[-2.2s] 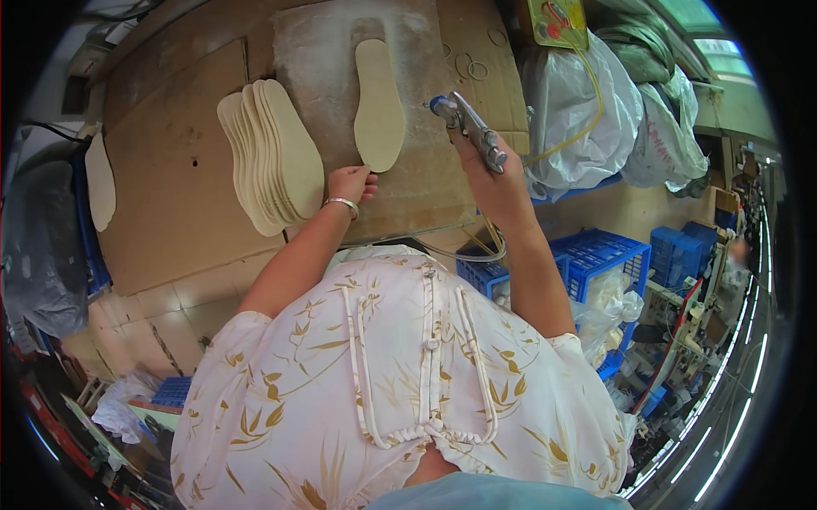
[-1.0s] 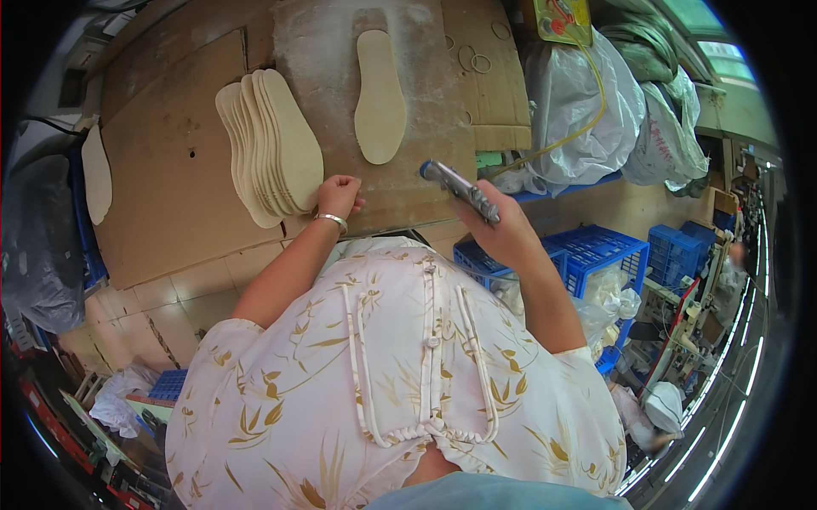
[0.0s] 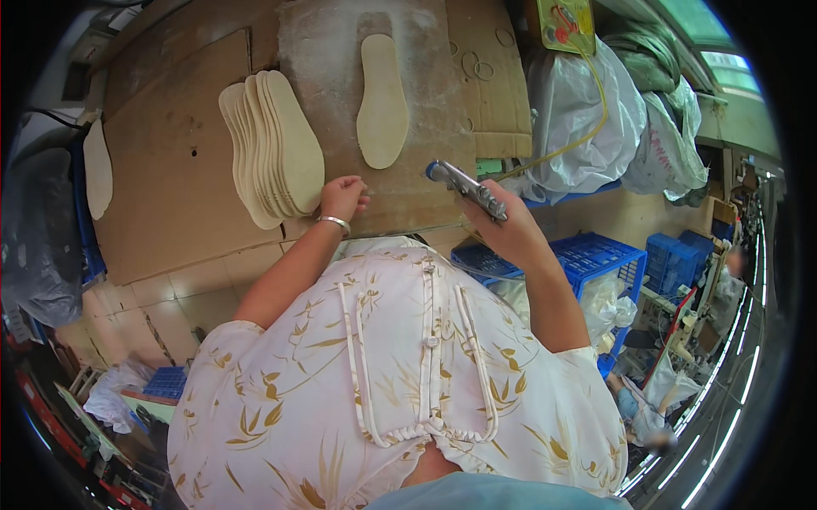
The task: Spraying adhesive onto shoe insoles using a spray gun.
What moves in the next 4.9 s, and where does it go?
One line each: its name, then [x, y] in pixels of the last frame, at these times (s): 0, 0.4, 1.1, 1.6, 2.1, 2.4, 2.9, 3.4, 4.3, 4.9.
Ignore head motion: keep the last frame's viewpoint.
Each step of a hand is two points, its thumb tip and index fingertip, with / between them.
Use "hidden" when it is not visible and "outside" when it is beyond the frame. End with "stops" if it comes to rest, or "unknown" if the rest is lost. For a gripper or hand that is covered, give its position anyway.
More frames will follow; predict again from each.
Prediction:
metal spray gun with blue nozzle: [468, 189] [481, 140] [468, 177] [511, 130] [483, 154] [426, 149] [399, 173] [408, 159] [466, 171] [469, 167]
cream shoe insole: [382, 102] [382, 102] [382, 102] [384, 100] [221, 80] [100, 117] [109, 157] [103, 165] stops
cream shoe insole: [296, 140] [296, 140] [296, 140] [296, 140] [296, 140] [296, 140] [296, 140] [296, 140] [289, 132] [336, 121]
left hand: [362, 184]/[360, 180] [364, 174]/[361, 169] [361, 169]/[355, 164] [368, 156]/[369, 155] [203, 111]/[211, 105] [103, 146]/[102, 143] [116, 193]/[119, 191] [246, 183]/[242, 174] [304, 181]/[280, 161] [324, 177]/[320, 153]
right hand: [466, 205]/[474, 200] [473, 162]/[485, 165] [467, 194]/[476, 191] [505, 150]/[502, 151] [487, 167]/[475, 158] [427, 170]/[421, 163] [396, 189]/[395, 189] [403, 182]/[404, 177] [468, 189]/[460, 192] [467, 187]/[462, 191]

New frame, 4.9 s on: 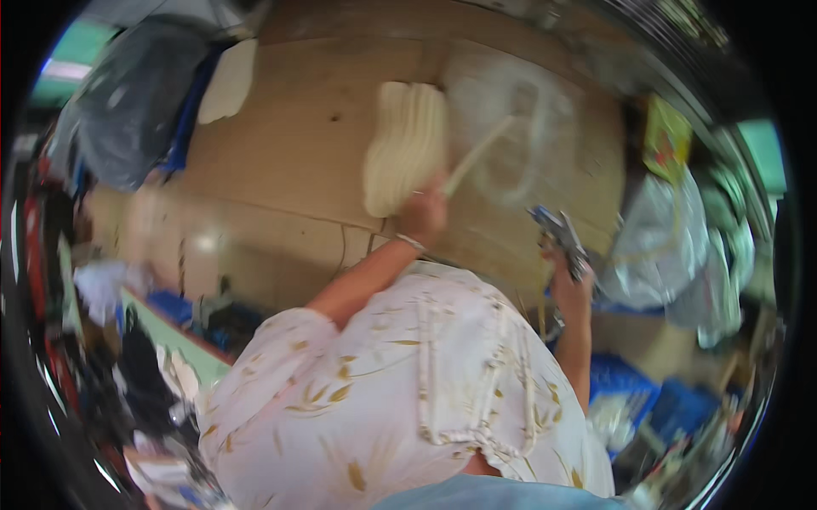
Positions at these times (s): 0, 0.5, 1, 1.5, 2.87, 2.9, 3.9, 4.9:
metal spray gun with blue nozzle: [563, 237] [592, 240] [575, 211] [561, 217] [576, 256] [579, 256] [555, 307] [534, 338]
cream shoe insole: [476, 156] [500, 156] [502, 166] stops
left hand: [439, 198]/[445, 176] [474, 183]/[473, 180] [477, 211]/[477, 218] [476, 214]/[475, 221] [467, 224]/[466, 228] [467, 224]/[466, 228] [464, 230]/[462, 232] [453, 241]/[452, 243]
right hand: [556, 252]/[549, 255] [578, 252]/[572, 252] [567, 224]/[567, 228] [551, 231]/[555, 233] [558, 277]/[562, 274] [560, 277]/[564, 274] [539, 325]/[548, 318] [523, 354]/[531, 349]

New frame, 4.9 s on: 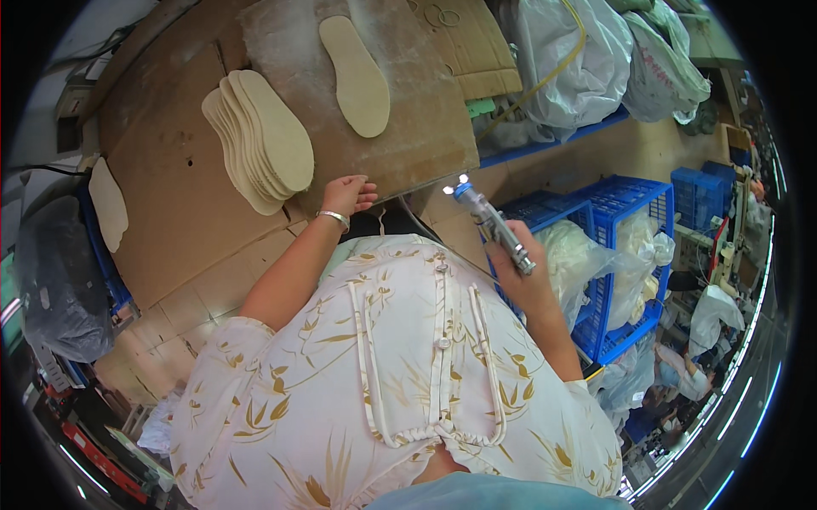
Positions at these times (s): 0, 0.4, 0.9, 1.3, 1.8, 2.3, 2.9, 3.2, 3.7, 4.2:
metal spray gun with blue nozzle: [492, 222] [500, 232] [504, 228] [507, 154] [506, 125] [433, 100] [381, 102] [392, 106] [436, 109] [478, 112]
cream shoe insole: [357, 76] [357, 76] [357, 76] [357, 78] [334, 56] [111, 120] [118, 190] [112, 193] stops
cream shoe insole: [282, 130] [282, 130] [282, 130] [282, 130] [282, 130] [282, 130] [282, 130] [282, 130] [282, 122] [297, 97]
left hand: [364, 178]/[368, 180] [362, 183]/[365, 185] [351, 171]/[353, 168] [367, 140]/[367, 139] [316, 86]/[317, 90] [108, 158]/[108, 158] [135, 224]/[138, 223] [134, 215]/[136, 219] [298, 162]/[278, 142] [289, 120]/[280, 103]
right hand: [490, 246]/[496, 236] [495, 260]/[502, 249] [501, 252]/[509, 243] [506, 182]/[508, 168] [507, 148]/[496, 141] [434, 119]/[427, 112] [379, 123]/[380, 120] [390, 128]/[390, 131] [435, 128]/[431, 121] [476, 133]/[472, 130]

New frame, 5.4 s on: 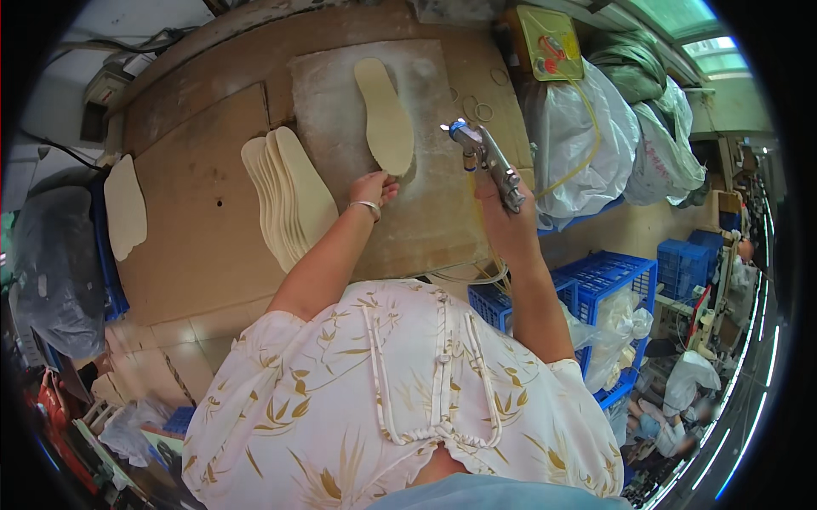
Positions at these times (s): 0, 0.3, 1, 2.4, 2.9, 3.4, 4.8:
metal spray gun with blue nozzle: [489, 157] [496, 160] [500, 183] [513, 207] [499, 208] [489, 226] [492, 213]
right hand: [479, 179]/[481, 181] [484, 180]/[490, 184] [494, 203]/[497, 202] [504, 228]/[508, 225] [494, 231]/[497, 225] [487, 244]/[492, 238] [493, 232]/[496, 227]

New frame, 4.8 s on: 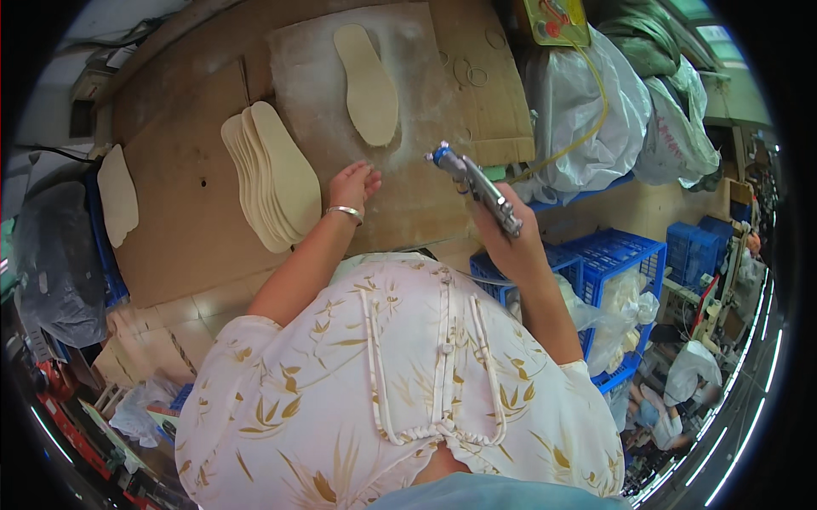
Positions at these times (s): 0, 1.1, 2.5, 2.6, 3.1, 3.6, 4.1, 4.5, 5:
metal spray gun with blue nozzle: [477, 185] [486, 179] [401, 189] [405, 195] [384, 195] [432, 196] [491, 167] [461, 132] [447, 112]
cream shoe insole: [369, 87] [355, 58] [133, 184] [138, 179] [126, 190] stops
cream shoe insole: [288, 167] [288, 167] [288, 167] [288, 167] [288, 167] [307, 153] [368, 93] [372, 99] [372, 98]
left hand: [366, 167]/[365, 163] [327, 74]/[322, 74] [138, 227]/[137, 228] [143, 223]/[142, 223] [248, 203]/[241, 193] [305, 194]/[302, 174] [345, 109]/[343, 102] [362, 146]/[367, 151] [363, 152]/[366, 160]
right hand: [478, 207]/[483, 201] [485, 195]/[481, 201] [398, 208]/[403, 213] [401, 217]/[405, 218] [380, 215]/[387, 214] [425, 213]/[433, 213] [482, 188]/[484, 192] [449, 154]/[455, 156] [432, 132]/[442, 138]

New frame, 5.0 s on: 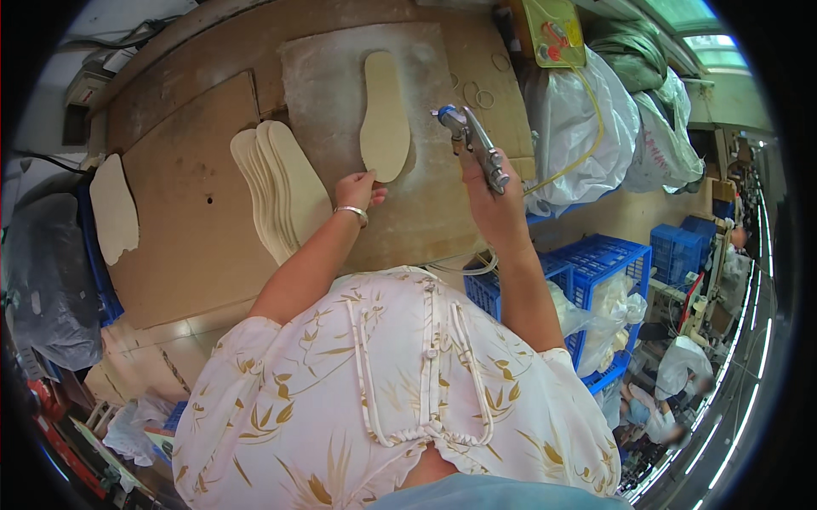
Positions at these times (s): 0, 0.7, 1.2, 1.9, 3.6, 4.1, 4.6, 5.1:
metal spray gun with blue nozzle: [476, 143] [477, 167] [485, 178] [493, 179] [491, 247] [498, 261] [500, 242] [495, 252]
left hand: [374, 171]/[375, 178] [374, 175]/[377, 181] [374, 176]/[376, 182] [374, 177]/[376, 182] [371, 179]/[374, 183] [370, 182]/[372, 183] [365, 196]/[362, 189] [370, 187]/[359, 182]
right hand: [464, 161]/[469, 166] [468, 182]/[475, 186] [473, 195]/[480, 196] [480, 200]/[486, 198] [485, 268]/[491, 261] [489, 285]/[497, 275] [491, 265]/[496, 258] [495, 270]/[501, 264]

